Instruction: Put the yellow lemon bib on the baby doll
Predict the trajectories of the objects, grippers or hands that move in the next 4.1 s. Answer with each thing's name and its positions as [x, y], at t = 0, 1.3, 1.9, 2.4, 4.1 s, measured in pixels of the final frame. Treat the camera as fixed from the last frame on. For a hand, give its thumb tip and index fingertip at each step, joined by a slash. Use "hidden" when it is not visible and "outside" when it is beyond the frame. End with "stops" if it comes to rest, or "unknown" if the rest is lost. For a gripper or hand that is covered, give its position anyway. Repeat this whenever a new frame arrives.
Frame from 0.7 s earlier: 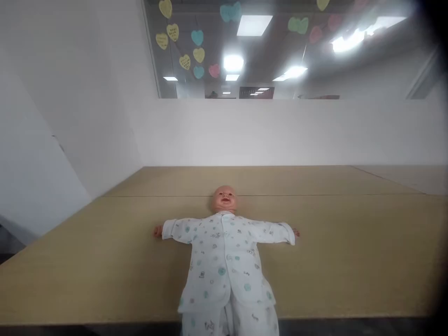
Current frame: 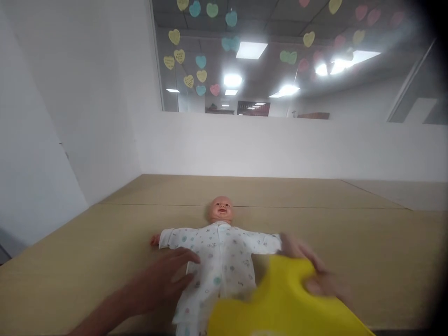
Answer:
yellow lemon bib: hidden [236, 288] [218, 254] [212, 252] [217, 250]
left hand: [189, 270]/[196, 260] [210, 226]/[206, 228] unknown

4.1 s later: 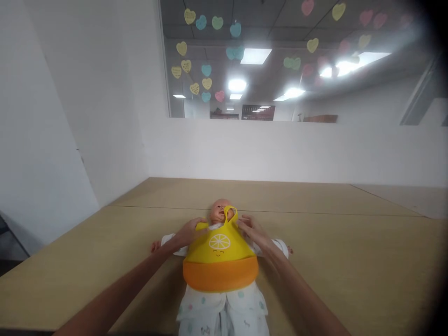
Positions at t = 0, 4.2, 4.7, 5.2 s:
left hand: [208, 228]/[208, 222] [216, 206]/[215, 202] [212, 215]/[212, 211] [217, 221]/[217, 217]

